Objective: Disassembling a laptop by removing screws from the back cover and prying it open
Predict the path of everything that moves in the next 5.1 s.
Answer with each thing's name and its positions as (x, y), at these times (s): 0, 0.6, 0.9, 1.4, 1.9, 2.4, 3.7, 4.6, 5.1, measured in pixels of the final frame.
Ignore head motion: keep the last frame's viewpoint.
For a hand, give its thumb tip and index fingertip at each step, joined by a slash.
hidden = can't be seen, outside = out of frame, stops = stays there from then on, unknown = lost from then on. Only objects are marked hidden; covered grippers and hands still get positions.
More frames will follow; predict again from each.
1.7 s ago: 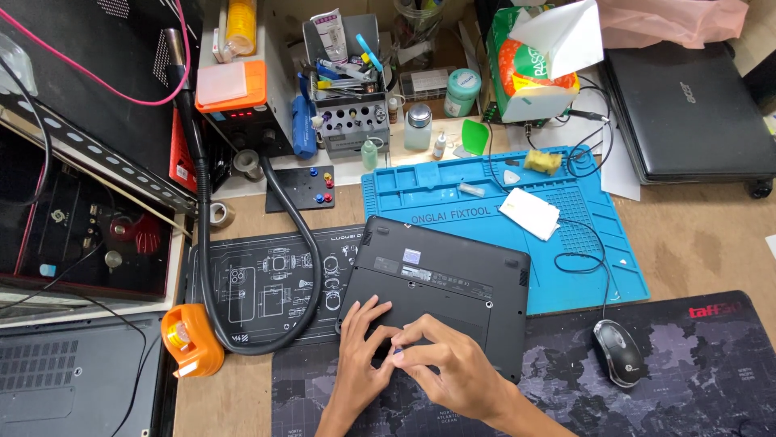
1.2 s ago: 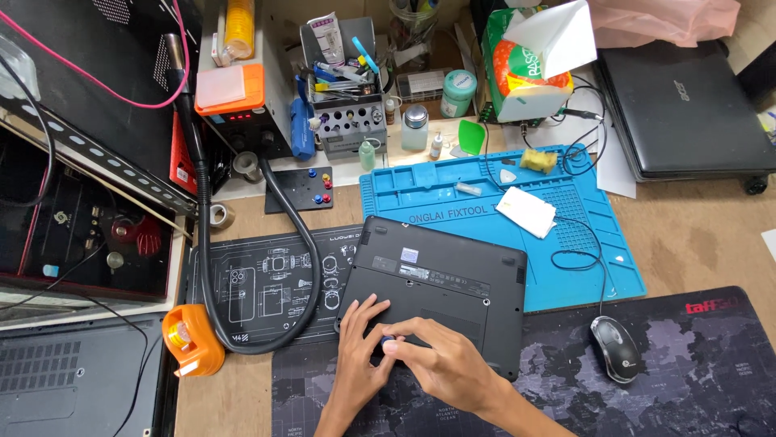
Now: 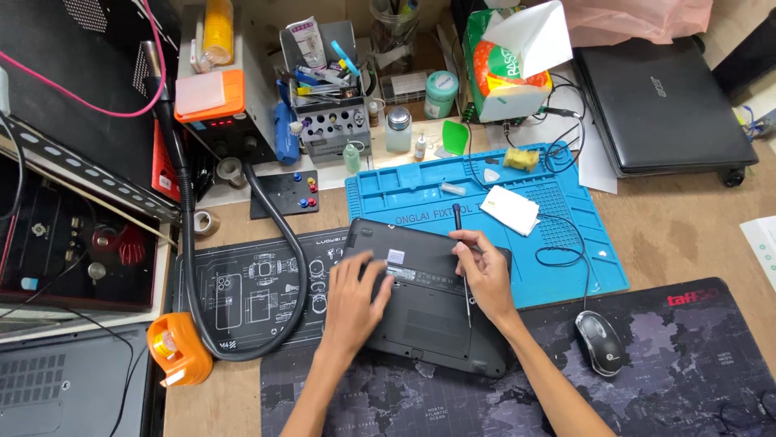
left hand: (391, 278)/(384, 267) (388, 207)/(379, 197) (386, 207)/(379, 198) (386, 207)/(380, 198) (385, 206)/(378, 199) (378, 207)/(372, 202) (372, 209)/(375, 202) (375, 194)/(370, 196) (366, 192)/(360, 201)

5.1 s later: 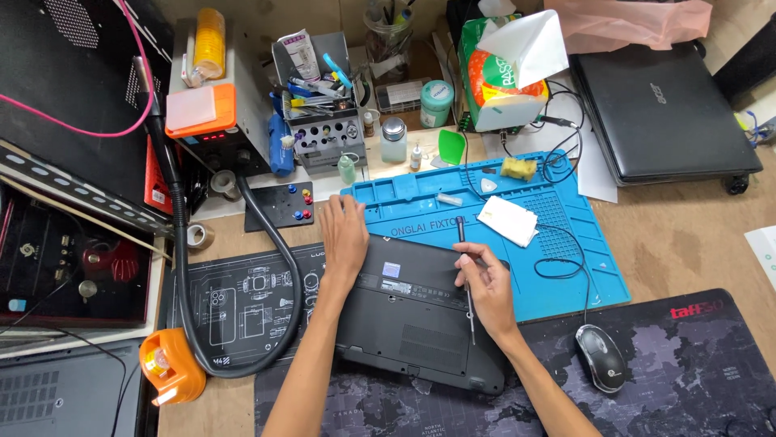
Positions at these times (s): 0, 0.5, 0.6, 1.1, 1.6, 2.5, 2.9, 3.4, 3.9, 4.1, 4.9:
black laptop with stickers on its back cover: (421, 311) (423, 312) (424, 312) (428, 320) (421, 331) (421, 339) stops
precision screwdriver with dark handle: (467, 279) (506, 302) (506, 304) (527, 326) (522, 316) (481, 285) (490, 279) (469, 291) (468, 297) (468, 296) (509, 252)
left hand: (362, 204)/(356, 213) (346, 262)/(346, 273) (342, 254)/(344, 265) (312, 277)/(324, 288) (308, 302)/(322, 313) (330, 316)/(343, 319) (387, 302)/(400, 305) (383, 301)/(393, 304) (383, 300)/(394, 304) (384, 300)/(395, 303) (428, 300)/(424, 273)
right hand: (466, 259)/(455, 246) (513, 281)/(508, 267) (513, 284)/(508, 270) (535, 307)/(532, 292) (527, 295)/(520, 281) (487, 274)/(485, 262) (494, 280)/(499, 265) (476, 296)/(484, 284) (473, 301)/(477, 292) (472, 301)/(480, 291) (507, 254)/(580, 233)

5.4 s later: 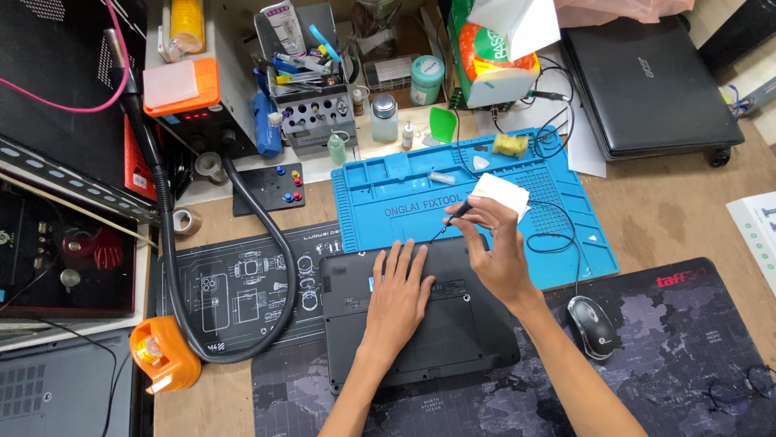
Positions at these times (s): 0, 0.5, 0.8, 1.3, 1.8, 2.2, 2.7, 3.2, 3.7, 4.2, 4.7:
precision screwdriver with dark handle: (451, 220) (440, 215) (438, 221) (440, 222) (440, 225) stops
left hand: (433, 277)/(426, 249) (428, 275)/(423, 249) (426, 257)/(422, 254) (424, 251)/(419, 250) stops
right hand: (458, 220)/(472, 195) (446, 216)/(453, 190) (448, 209)/(452, 195) (451, 215)/(456, 201) (449, 220)/(459, 207) (452, 217)/(453, 204) (447, 220)/(460, 207) (447, 223)/(465, 211) (445, 224)/(462, 212) (444, 219)/(452, 209) (440, 221)/(446, 207)

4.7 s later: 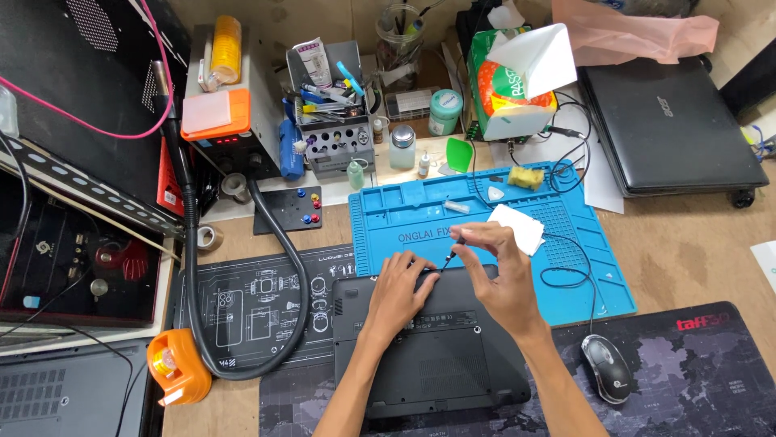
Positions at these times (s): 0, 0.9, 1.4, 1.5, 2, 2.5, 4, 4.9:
black laptop with stickers on its back cover: (428, 341) (428, 341) (424, 337) (424, 336) (417, 331) (393, 308) (418, 325) (416, 306)
precision screwdriver with dark handle: (452, 254) (472, 265) (475, 392) (472, 391) (474, 409) (441, 409) (485, 297) (434, 238)
left hand: (436, 276)/(433, 272) (433, 276)/(429, 271) (442, 277)/(426, 271) (447, 274)/(428, 269) (440, 263)/(413, 263) (391, 239)/(369, 249) (347, 316)/(346, 348) (373, 352)/(386, 370)
right hand: (456, 248)/(463, 234) (471, 260)/(464, 258) (524, 370)/(491, 365) (521, 368)/(486, 360) (518, 380)/(487, 380) (467, 380)/(439, 391) (474, 256)/(456, 258) (415, 226)/(436, 247)

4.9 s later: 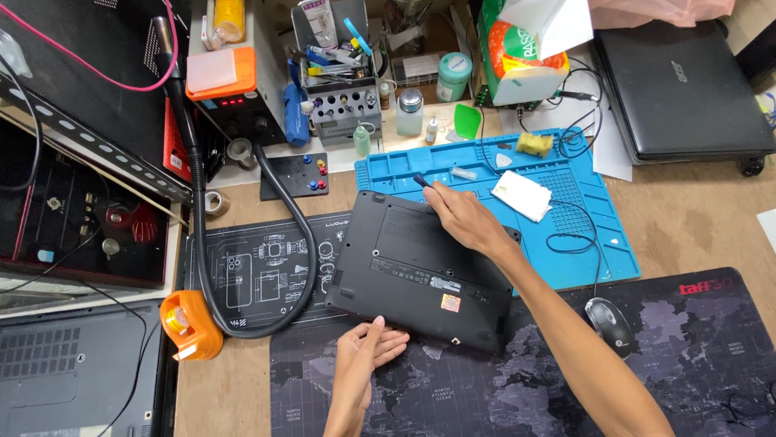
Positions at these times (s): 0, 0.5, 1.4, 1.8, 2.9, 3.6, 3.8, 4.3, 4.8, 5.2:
precision screwdriver with dark handle: (444, 204) (443, 197) (469, 196) (441, 196) (475, 232) (470, 231) (471, 232) (471, 232) (471, 229) (462, 228)
left hand: (382, 315)/(394, 332) (381, 319)/(396, 333) (381, 321)/(394, 335) (380, 324)/(396, 337) (378, 279)/(386, 295) (386, 187)/(386, 188) (384, 187)/(384, 189) (382, 184)/(385, 185) (390, 209)/(387, 211) (393, 253)/(394, 254)
right hand: (425, 192)/(445, 213) (432, 184)/(430, 206) (447, 172)/(422, 203) (428, 181)/(412, 203) (486, 204)/(479, 195) (484, 208)/(487, 199) (484, 208)/(487, 200) (484, 209)/(487, 200) (488, 207)/(491, 200) (495, 218)/(497, 210)

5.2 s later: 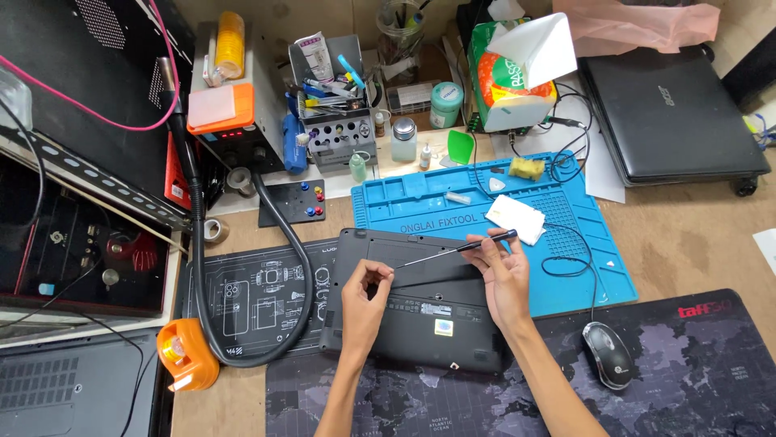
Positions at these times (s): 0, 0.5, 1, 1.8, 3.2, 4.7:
precision screwdriver with dark handle: (456, 250) (454, 255) (454, 256) (458, 254) (455, 296) (459, 297)
left hand: (388, 276)/(389, 277) (384, 277)/(389, 278) (386, 278)/(393, 277) (397, 277)/(397, 260) (426, 294)/(426, 268) (423, 294)/(424, 266)
right hand: (488, 240)/(491, 232) (485, 250)/(488, 240) (482, 251)/(485, 241) (486, 246)/(517, 227) (453, 297)/(474, 285) (465, 304)/(476, 297)

